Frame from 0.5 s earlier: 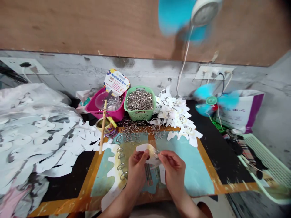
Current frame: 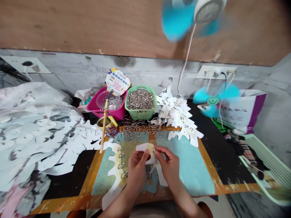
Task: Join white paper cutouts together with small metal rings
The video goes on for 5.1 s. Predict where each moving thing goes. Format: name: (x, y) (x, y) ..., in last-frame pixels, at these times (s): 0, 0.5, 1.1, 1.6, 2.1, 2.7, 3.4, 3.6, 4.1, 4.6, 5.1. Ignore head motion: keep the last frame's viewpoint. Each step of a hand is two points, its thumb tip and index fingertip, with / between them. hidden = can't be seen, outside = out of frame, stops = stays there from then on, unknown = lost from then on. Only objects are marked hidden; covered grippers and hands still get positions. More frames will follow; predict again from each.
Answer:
white notched paper cutout with metal rings: (154, 159) (172, 163) (161, 166) (161, 167) (161, 168) (161, 169) (161, 169) (161, 169) (158, 170) stops
left hand: (150, 150)/(148, 152) (161, 185)/(167, 154) (154, 164)/(158, 154) (157, 165)/(158, 168) (157, 166)/(157, 168) (156, 170)/(159, 169) (158, 164)/(158, 165) (157, 167)/(158, 167) (156, 164)/(156, 166) (153, 170)/(156, 170) (153, 170)/(155, 171)
right hand: (155, 151)/(154, 150) (177, 158)/(175, 161) (158, 163)/(157, 166) (162, 168)/(158, 166) (164, 170)/(160, 169) (167, 174)/(158, 160) (165, 175)/(161, 160) (166, 174)/(158, 166) (165, 178)/(156, 170) (162, 172)/(153, 163) (162, 173)/(154, 162)

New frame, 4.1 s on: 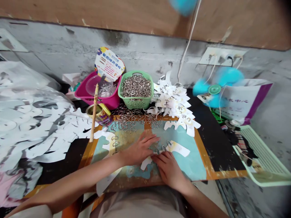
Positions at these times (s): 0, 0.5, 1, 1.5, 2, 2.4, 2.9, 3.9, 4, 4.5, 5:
white notched paper cutout with metal rings: (152, 159) (152, 159) (152, 159) (152, 158) (158, 157) (154, 157) (154, 157) (154, 157) (153, 157) (153, 160) (153, 168)
left hand: (151, 153)/(151, 155) (147, 159)/(150, 159) (147, 159)/(149, 159) (147, 158)/(150, 157) (145, 166)/(152, 158) (148, 165)/(151, 161) (150, 162)/(152, 160) (149, 160)/(149, 160) (148, 163)/(150, 160) (145, 167)/(151, 161) (153, 162)/(142, 170)
right hand: (159, 166)/(151, 158) (156, 160)/(148, 152) (156, 161)/(148, 151) (156, 160)/(151, 152) (166, 156)/(161, 149) (159, 162)/(154, 151) (159, 162)/(155, 150) (157, 163)/(153, 163) (157, 166)/(154, 164) (154, 157)/(154, 156) (154, 165)/(159, 168)

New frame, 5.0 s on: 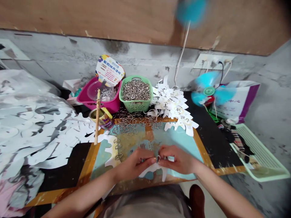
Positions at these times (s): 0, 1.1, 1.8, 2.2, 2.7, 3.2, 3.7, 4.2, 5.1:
white notched paper cutout with metal rings: (157, 166) (158, 165) (158, 153) (157, 155) (156, 156) (155, 157) (154, 159) stops
left hand: (157, 160)/(146, 169) (156, 167)/(152, 181) (131, 144)/(147, 158) (158, 155)/(154, 161) unknown
right hand: (158, 163)/(163, 167) (163, 163)/(161, 167) (160, 141)/(160, 154) (157, 147)/(159, 153) (153, 146)/(155, 151) (153, 151)/(160, 156) (161, 155)/(162, 158) (158, 156)/(163, 161) (164, 156)/(164, 144)

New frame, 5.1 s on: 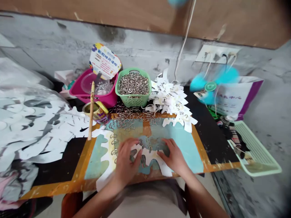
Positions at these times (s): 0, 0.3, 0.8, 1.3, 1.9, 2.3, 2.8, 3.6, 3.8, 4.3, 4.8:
white notched paper cutout with metal rings: (149, 156) (154, 155) (155, 157) (154, 156) (156, 156) (156, 156) (154, 157) (155, 156) stops
left hand: (140, 149)/(138, 143) (151, 151)/(157, 150) (153, 151)/(158, 156) (152, 153)/(159, 155) (157, 148)/(156, 151) (154, 151)/(154, 152) (151, 158)/(157, 150) (157, 153)/(156, 156) stops
right hand: (161, 151)/(161, 140) (169, 157)/(163, 148) (164, 156)/(160, 147) (167, 158)/(162, 148) (165, 158)/(161, 146) (164, 162)/(157, 152) (163, 163)/(156, 153) (162, 155)/(161, 156) stops

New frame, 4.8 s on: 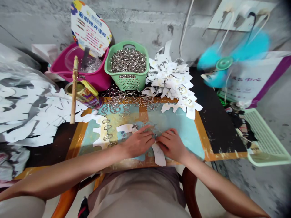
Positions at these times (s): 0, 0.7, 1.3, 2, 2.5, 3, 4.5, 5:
white notched paper cutout with metal rings: (154, 144) (151, 143) (151, 142) (136, 145) (134, 169) (134, 162) stops
left hand: (151, 140)/(152, 142) (149, 155)/(153, 146) (149, 153)/(153, 144) (147, 142)/(147, 149) unknown
right hand: (159, 142)/(157, 143) (160, 153)/(154, 146) (159, 141)/(158, 139) (152, 150)/(154, 146) (153, 175)/(153, 175) (155, 166)/(153, 163) (146, 164)/(155, 165) (156, 166)/(151, 166)

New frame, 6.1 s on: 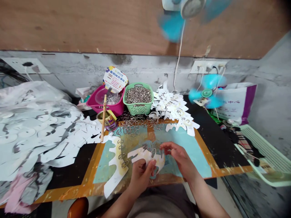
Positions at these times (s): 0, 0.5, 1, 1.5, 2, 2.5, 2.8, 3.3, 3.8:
white notched paper cutout with metal rings: (148, 157) (147, 161) (173, 157) (170, 160) (171, 161) (174, 170) (147, 153) (142, 157) (145, 157)
left hand: (155, 159)/(147, 174) (149, 154)/(151, 159) (192, 190)/(179, 165) (155, 154)/(156, 149) (152, 155)/(152, 149) (180, 191)/(165, 153) (145, 149)/(152, 144) (141, 163)/(129, 151) (152, 166)/(154, 158)
right hand: (170, 148)/(161, 148) (157, 158)/(158, 162) (172, 142)/(156, 137) (175, 140)/(157, 140) (180, 141)/(161, 137) (167, 144)/(164, 131) (165, 144)/(166, 131) (162, 157)/(157, 143) (156, 161)/(153, 146)

